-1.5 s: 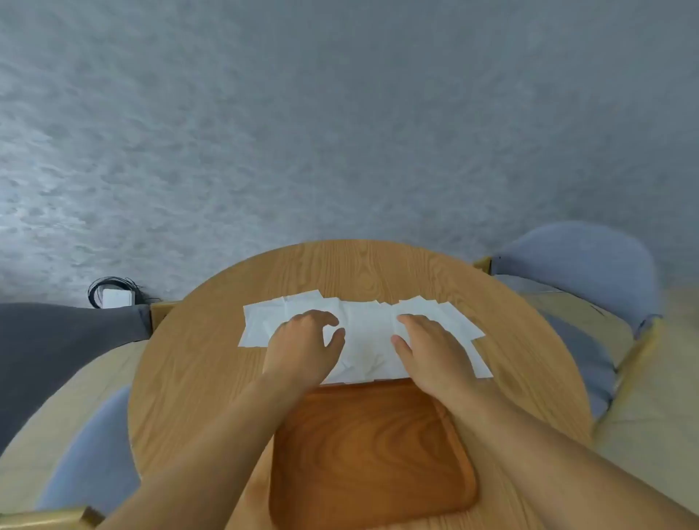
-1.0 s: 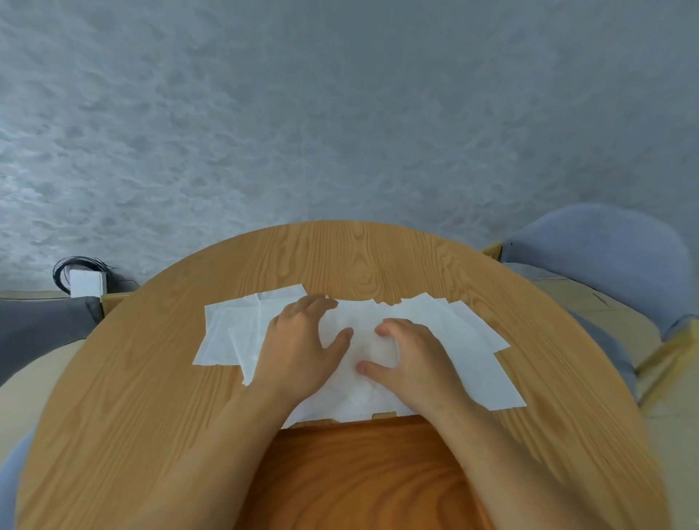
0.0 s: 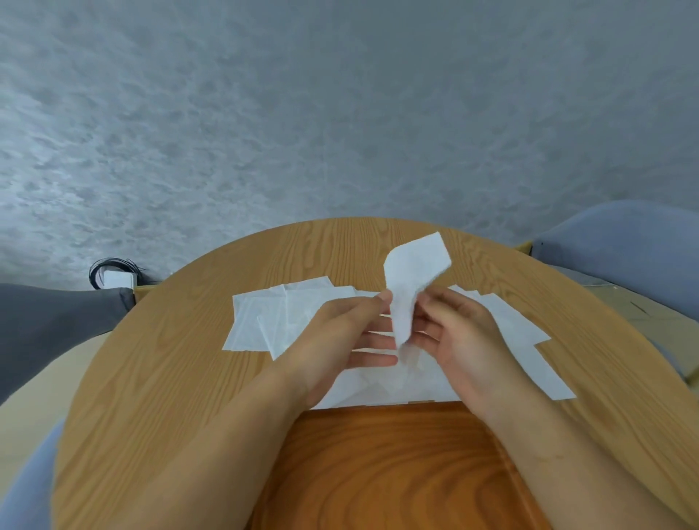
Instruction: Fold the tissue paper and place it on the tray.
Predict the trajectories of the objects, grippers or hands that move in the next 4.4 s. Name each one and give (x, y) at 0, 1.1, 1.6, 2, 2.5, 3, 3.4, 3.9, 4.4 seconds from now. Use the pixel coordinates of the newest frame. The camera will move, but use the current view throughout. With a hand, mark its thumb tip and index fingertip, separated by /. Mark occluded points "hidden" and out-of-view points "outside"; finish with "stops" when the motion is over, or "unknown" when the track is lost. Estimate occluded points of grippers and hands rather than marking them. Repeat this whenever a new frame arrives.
white tissue paper: (412, 279) (406, 313) (408, 387) (385, 475) (381, 489) stops
white tissue paper: hidden hidden hidden hidden hidden (365, 341) (372, 305) (386, 302) (390, 339)
left hand: (387, 298)/(401, 318) (372, 287)/(371, 277) (385, 345)/(388, 342) (395, 403)/(387, 394) (379, 363)/(376, 330) (351, 321)/(352, 318) (352, 284)/(354, 306) (351, 267)/(350, 270) (361, 306)/(358, 309)
right hand: (419, 297)/(398, 290) (420, 290)/(402, 302) (410, 342)/(406, 346) (395, 412)/(394, 419) (401, 354)/(405, 336) (405, 337)/(406, 320) (397, 320)/(399, 296) (418, 301)/(415, 299) (412, 303)/(405, 295)

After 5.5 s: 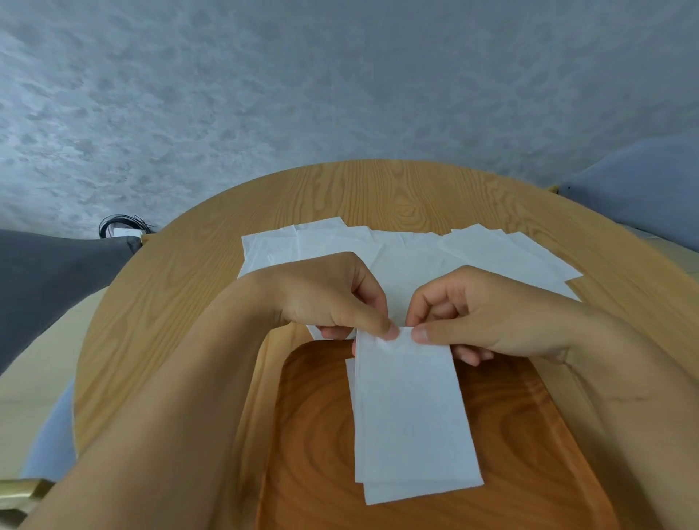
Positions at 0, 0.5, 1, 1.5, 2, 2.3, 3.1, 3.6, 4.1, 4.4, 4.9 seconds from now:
white tissue paper: (413, 407) (409, 421) (408, 423) (408, 423) (408, 423) (408, 423) (408, 423) (408, 423) (408, 423) (408, 423) hidden
white tissue paper: hidden hidden hidden hidden (373, 278) (371, 278) (423, 236) (413, 280) (413, 340) (401, 393) (410, 405)
left hand: (392, 331)/(375, 343) (395, 288)/(377, 312) (383, 293)/(372, 260) (373, 275)/(356, 277) (367, 272)/(361, 276) (356, 263)/(354, 269) (399, 220)/(391, 206) (385, 222)/(391, 235) (407, 267)/(406, 264) (409, 328)/(402, 331) (394, 264)/(388, 272)
right hand: (410, 330)/(412, 339) (399, 332)/(396, 337) (411, 299)/(410, 262) (410, 299)/(413, 263) (407, 295)/(410, 260) (407, 289)/(409, 258) (442, 228)/(422, 231) (435, 240)/(423, 251) (418, 290)/(431, 290) (409, 316)/(416, 327) (416, 321)/(427, 331)

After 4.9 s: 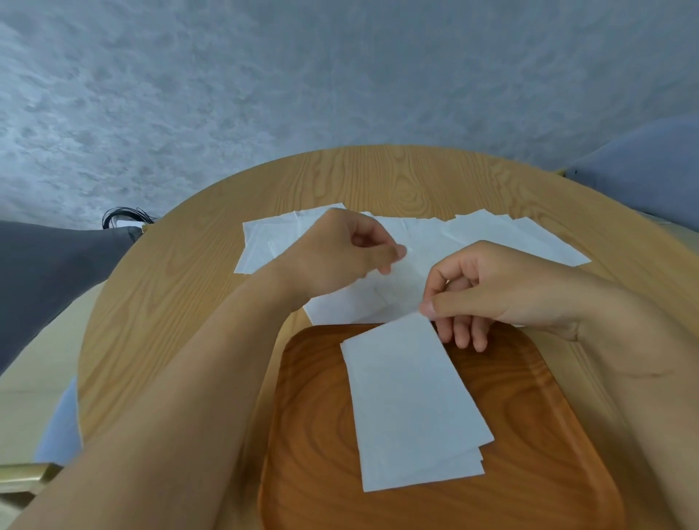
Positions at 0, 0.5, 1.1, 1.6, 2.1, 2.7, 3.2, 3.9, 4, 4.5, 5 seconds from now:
white tissue paper: hidden hidden (360, 272) (404, 252) (394, 224) (386, 351) (409, 376) (408, 400) stops
white tissue paper: hidden hidden hidden hidden hidden hidden hidden hidden hidden (366, 208) (418, 248)
left hand: (397, 250)/(391, 259) (401, 287)/(378, 237) (352, 251)/(366, 231) (402, 219)/(403, 218) (352, 186)/(358, 196) (406, 280)/(410, 293) (412, 277)/(406, 292) (381, 278)/(371, 247) (379, 274)/(370, 247) (341, 203)/(349, 223) (386, 206)/(368, 189)
right hand: (419, 307)/(430, 318) (415, 294)/(416, 256) (416, 283)/(417, 257) (441, 221)/(434, 227) (427, 243)/(415, 242) (423, 267)/(424, 277) (420, 300)/(418, 299) (422, 279)/(425, 258) (421, 281)/(423, 256) (426, 248)/(428, 226) (449, 220)/(447, 211)

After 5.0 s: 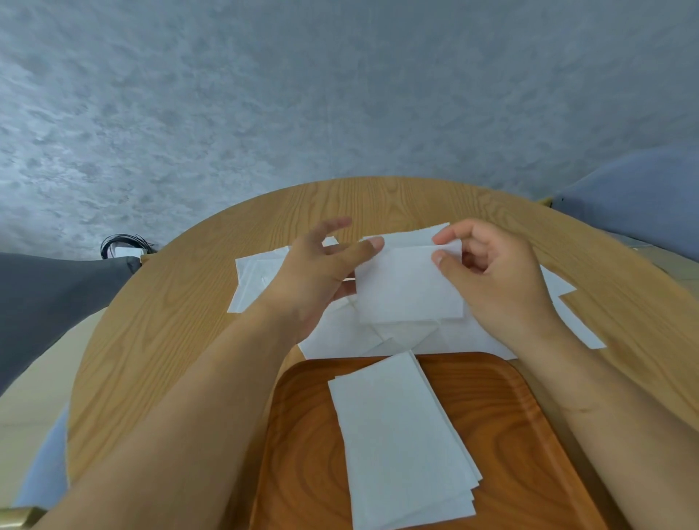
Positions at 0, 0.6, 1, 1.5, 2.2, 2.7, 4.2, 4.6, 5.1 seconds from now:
white tissue paper: (408, 279) (412, 260) (407, 319) (396, 416) (384, 384) stops
white tissue paper: hidden hidden hidden hidden hidden (362, 293) (403, 282) (398, 266) (387, 277)
left hand: (376, 241)/(359, 223) (376, 253)/(378, 249) (383, 280)/(385, 286) (386, 357)/(384, 362) (377, 301)/(368, 287) (350, 286)/(355, 286) (354, 234)/(366, 237) (365, 250)/(378, 249) (362, 252)/(366, 257)
right hand: (436, 253)/(434, 246) (452, 239)/(450, 238) (410, 272)/(409, 295) (400, 340)/(407, 351) (413, 317)/(420, 282) (418, 308)/(419, 283) (448, 257)/(427, 246) (443, 239)/(434, 227) (415, 286)/(401, 262)

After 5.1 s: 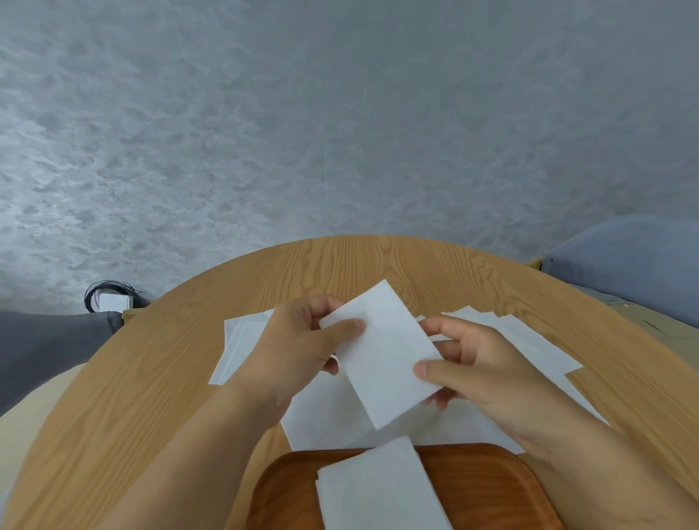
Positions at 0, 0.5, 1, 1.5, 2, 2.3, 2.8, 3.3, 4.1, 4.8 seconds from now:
white tissue paper: (383, 353) (396, 499) outside stops
white tissue paper: hidden hidden (488, 426) (488, 426) (495, 416) (473, 376) (415, 338) (383, 318) (401, 341) (412, 495)
left hand: (357, 324)/(361, 328) (397, 369)/(385, 390) (354, 332)/(347, 345) (366, 378)/(364, 352) (360, 373)/(362, 349) (376, 327)/(384, 336) (387, 306)/(413, 323) (359, 307)/(367, 316) (372, 308)/(375, 303) (391, 422)/(389, 434)
right hand: (414, 364)/(399, 337) (409, 421)/(412, 421) (416, 373)/(424, 372) (425, 389)/(430, 354) (459, 372)/(445, 372) (464, 314)/(455, 313) (449, 314)/(449, 308) (466, 308)/(459, 303) (434, 324)/(423, 322) (403, 422)/(398, 413)

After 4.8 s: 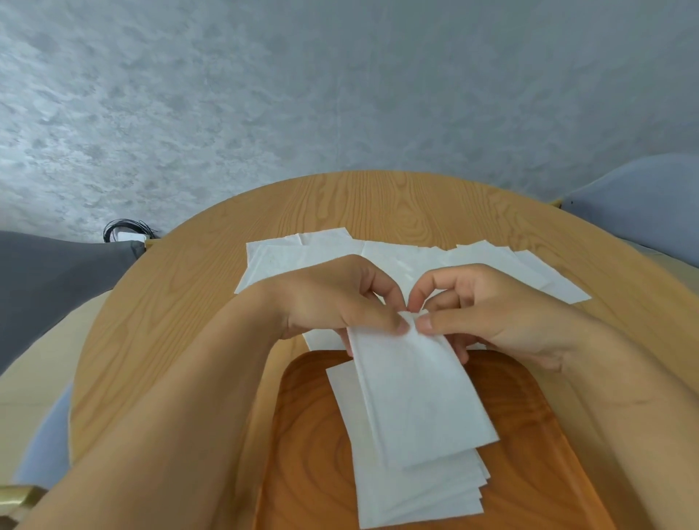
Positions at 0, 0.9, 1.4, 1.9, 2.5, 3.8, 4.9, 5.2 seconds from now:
white tissue paper: (418, 388) (400, 408) (400, 408) (400, 408) (400, 408) (400, 408) hidden hidden
white tissue paper: hidden (444, 297) (444, 297) (442, 295) (450, 285) (413, 259) (408, 398) (407, 411)
left hand: (403, 327)/(401, 335) (380, 280)/(379, 286) (384, 283)/(382, 286) (387, 280)/(384, 285) (380, 272)/(394, 248) (385, 231)/(376, 206) (391, 325)/(390, 335) (390, 338)/(386, 346)
right hand: (415, 327)/(410, 320) (439, 301)/(452, 272) (424, 302)/(444, 272) (428, 312)/(439, 304) (445, 277)/(443, 281) (437, 258)/(432, 267) (418, 333)/(418, 330) (417, 343)/(416, 335)

